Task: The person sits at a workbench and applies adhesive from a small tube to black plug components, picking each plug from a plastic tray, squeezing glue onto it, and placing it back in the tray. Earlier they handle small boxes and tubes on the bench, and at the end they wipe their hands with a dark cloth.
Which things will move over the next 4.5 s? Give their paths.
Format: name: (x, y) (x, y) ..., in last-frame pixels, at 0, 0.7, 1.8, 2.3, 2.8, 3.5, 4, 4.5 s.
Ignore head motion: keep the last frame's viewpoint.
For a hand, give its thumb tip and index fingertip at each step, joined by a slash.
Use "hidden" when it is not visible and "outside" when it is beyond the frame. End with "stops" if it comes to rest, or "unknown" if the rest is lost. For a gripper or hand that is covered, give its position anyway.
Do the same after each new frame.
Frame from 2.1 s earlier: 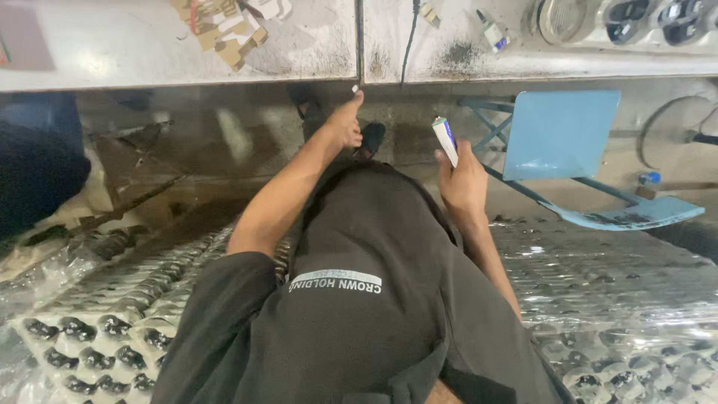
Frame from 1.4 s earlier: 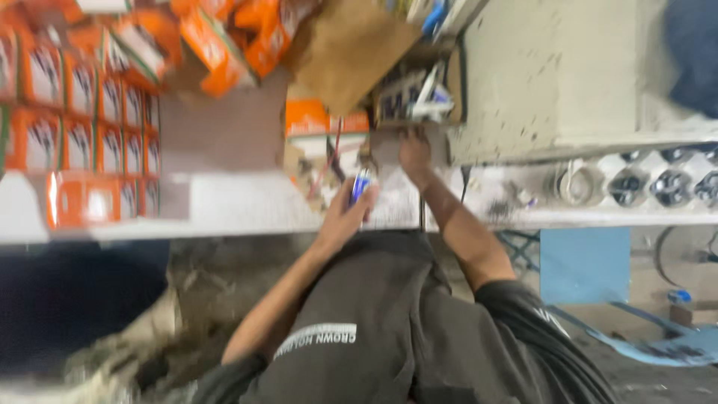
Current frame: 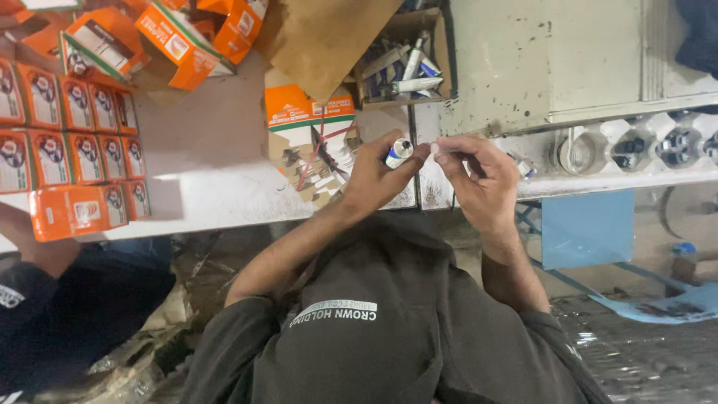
white and blue adhesive tube: (398, 154) (385, 191) (399, 209) (402, 223) (404, 224) (406, 223) (405, 202) (404, 200)
clear pointed nozzle: (438, 149) (399, 186) (411, 208) (414, 227) (417, 226) (418, 224) hidden hidden
left hand: (421, 154)/(413, 157) (400, 195)/(396, 186) (398, 227)/(388, 215) (396, 231)/(396, 224) (405, 242)/(404, 221) (405, 240)/(397, 223) (396, 210)/(394, 201) (399, 202)/(392, 197)
right hand: (442, 157)/(443, 144) (405, 189)/(401, 181) (414, 214)/(418, 223) (413, 230)/(426, 230) (417, 230)/(425, 221) (419, 227)/(426, 221) (421, 204)/(427, 204) (416, 195)/(422, 208)

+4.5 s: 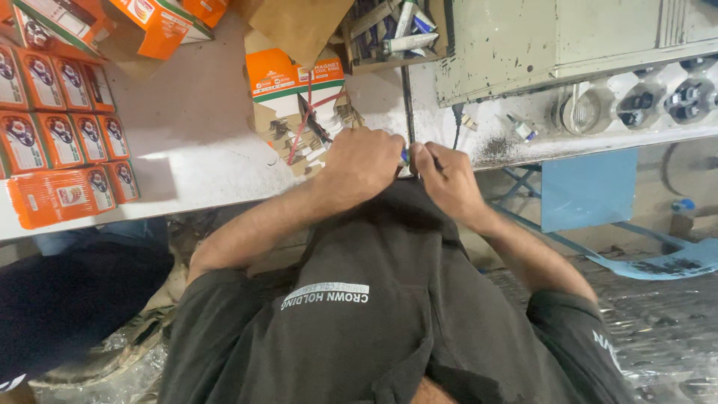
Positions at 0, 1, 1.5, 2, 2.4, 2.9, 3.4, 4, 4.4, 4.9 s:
white and blue adhesive tube: (403, 156) (399, 124) (461, 134) (472, 139) (493, 119) (497, 97) (467, 111) (381, 126) (385, 130) (388, 121)
clear pointed nozzle: hidden (352, 104) (402, 113) (426, 105) (481, 74) (514, 21) (493, 58) (364, 58) (366, 65) (348, 69)
left hand: (398, 158)/(390, 153) (428, 141)/(420, 122) (489, 150)/(478, 133) (499, 156)/(491, 146) (496, 156)/(494, 137) (486, 150)/(477, 141) (446, 154)/(443, 146) (362, 97)/(395, 97) (372, 90)/(394, 103) (374, 101)/(398, 111)
right hand: (415, 149)/(422, 164) (439, 139)/(441, 130) (484, 158)/(487, 152) (498, 161)/(500, 159) (504, 148)/(504, 139) (490, 141)/(484, 128) (458, 142)/(452, 139) (398, 173)/(402, 159) (403, 172)/(394, 168) (402, 146)/(413, 130)

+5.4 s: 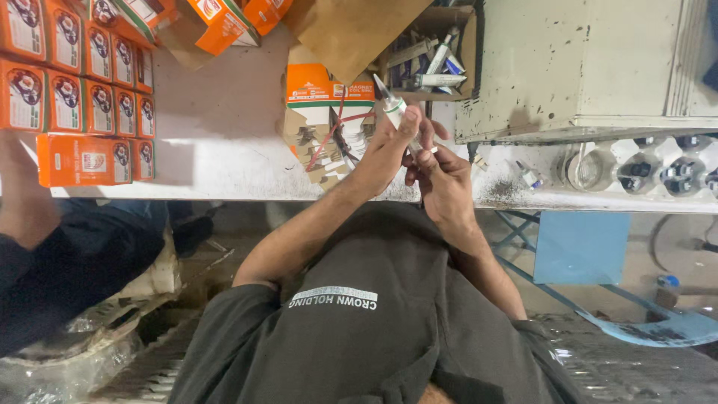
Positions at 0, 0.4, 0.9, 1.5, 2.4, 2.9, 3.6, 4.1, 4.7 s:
white and blue adhesive tube: (408, 126) (438, 86) hidden hidden hidden hidden hidden hidden hidden
white and blue adhesive tube: hidden hidden hidden hidden (447, 184) (481, 229) (480, 325) (477, 305) (526, 270)
clear pointed nozzle: (380, 86) (429, 58) hidden hidden hidden hidden hidden hidden hidden
small white tube cap: hidden hidden hidden hidden (485, 167) (499, 201) (478, 318) (464, 297) hidden
left hand: (405, 114)/(421, 142) (380, 145)/(381, 141) (371, 166)/(372, 164) (353, 173)/(356, 173) (418, 197)/(425, 201) (461, 255)/(466, 258) (475, 324)/(491, 306) (461, 302)/(475, 300) (428, 242)/(427, 244)
right hand: (423, 155)/(412, 153) (435, 104)/(442, 93) (383, 20)/(392, 8) outside/(386, 4) (467, 189)/(464, 164) (483, 247)/(469, 219) (486, 347)/(465, 339) (476, 319)/(486, 301) (523, 282)/(534, 267)

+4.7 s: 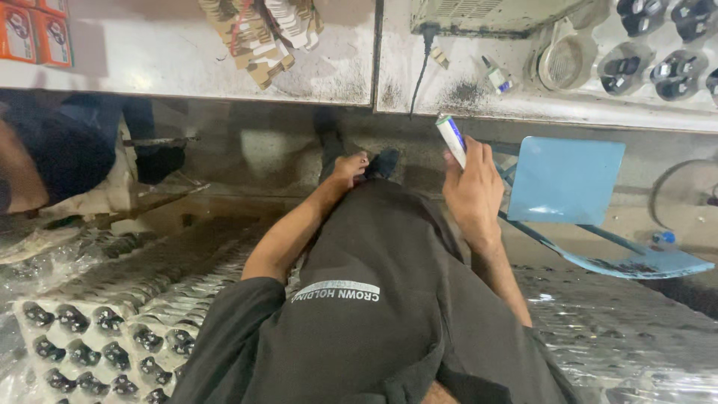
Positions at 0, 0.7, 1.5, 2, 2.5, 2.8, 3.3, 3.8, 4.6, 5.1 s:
white and blue adhesive tube: (453, 140) (314, 77) outside outside outside outside (365, 27) (370, 42) (381, 38) (373, 56)
clear pointed nozzle: hidden (348, 69) outside outside outside outside (385, 16) (390, 30) (405, 26) (393, 45)
left hand: (374, 138)/(377, 144) (323, 77)/(334, 75) outside outside outside (358, 12)/outside (357, 40)/(354, 33) (362, 60)/(364, 50) (372, 48)/(369, 38) (367, 73)/(371, 62)
right hand: (449, 154)/(463, 137) (338, 67)/(331, 48) outside outside outside outside (384, 21)/(401, 29) (397, 50)/(394, 23) (412, 35)/(418, 28) (397, 58)/(403, 44)

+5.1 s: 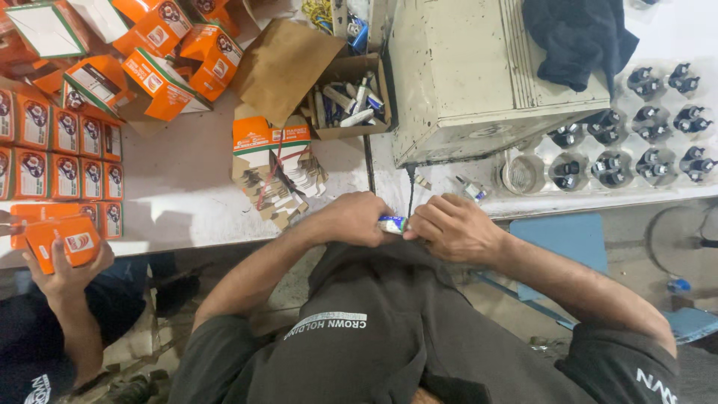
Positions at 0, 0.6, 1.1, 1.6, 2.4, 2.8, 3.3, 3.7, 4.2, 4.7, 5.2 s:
white and blue adhesive tube: (390, 224) (391, 213) (390, 171) (384, 157) (414, 173) (419, 184) (435, 164) (435, 165) (427, 156) (388, 177) (398, 179)
clear pointed nozzle: (409, 227) (409, 214) (420, 164) (332, 140) (374, 149) (385, 157) (434, 122) (439, 126) (425, 110) (354, 133) (392, 138)
left hand: (389, 239)/(389, 227) (396, 228)/(389, 215) (395, 172)/(390, 170) (404, 165)/(398, 153) (434, 186)/(426, 175) (438, 199)/(432, 192) (429, 197)/(425, 191) (428, 196)/(425, 193) (427, 192)/(421, 190) (358, 143)/(384, 145) (411, 162)/(411, 177)
right hand: (414, 234)/(417, 226) (416, 217)/(415, 211) (424, 168)/(423, 169) (417, 172)/(414, 160) (431, 195)/(428, 194) (437, 202)/(435, 203) (439, 191)/(440, 180) (437, 188)/(435, 186) (435, 184)/(432, 185) (412, 213)/(412, 201) (404, 219)/(416, 202)

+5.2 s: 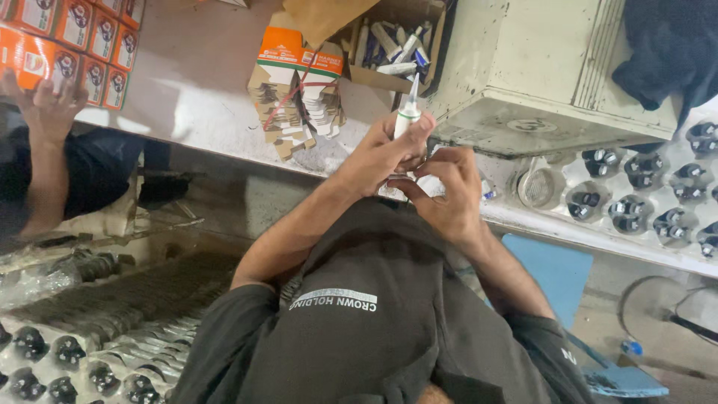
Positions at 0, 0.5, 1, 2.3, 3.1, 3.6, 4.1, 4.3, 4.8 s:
white and blue adhesive tube: (405, 137) (403, 137) (376, 134) hidden hidden hidden hidden hidden hidden
short used adhesive tube with nozzle: (488, 190) (488, 190) (488, 190) (482, 194) (670, 181) (656, 208) (637, 247) (644, 249) (634, 243)
clear pointed nozzle: (414, 89) (383, 81) (356, 99) hidden hidden hidden hidden hidden hidden
left hand: (425, 122)/(420, 140) (401, 107)/(412, 128) (336, 153)/(346, 159) (408, 226)/(398, 225) (669, 173)/(675, 167) (664, 202)/(669, 193) (634, 250)/(642, 240) (641, 254)/(647, 242) (631, 243)/(636, 236)
right hand: (396, 182)/(414, 167) (422, 160)/(409, 143) (386, 147)/(381, 141) (478, 195)/(486, 192) (687, 196)/(681, 174) (654, 217)/(635, 202) (635, 254)/(622, 236) (643, 257)/(630, 238) (637, 252)/(624, 235)

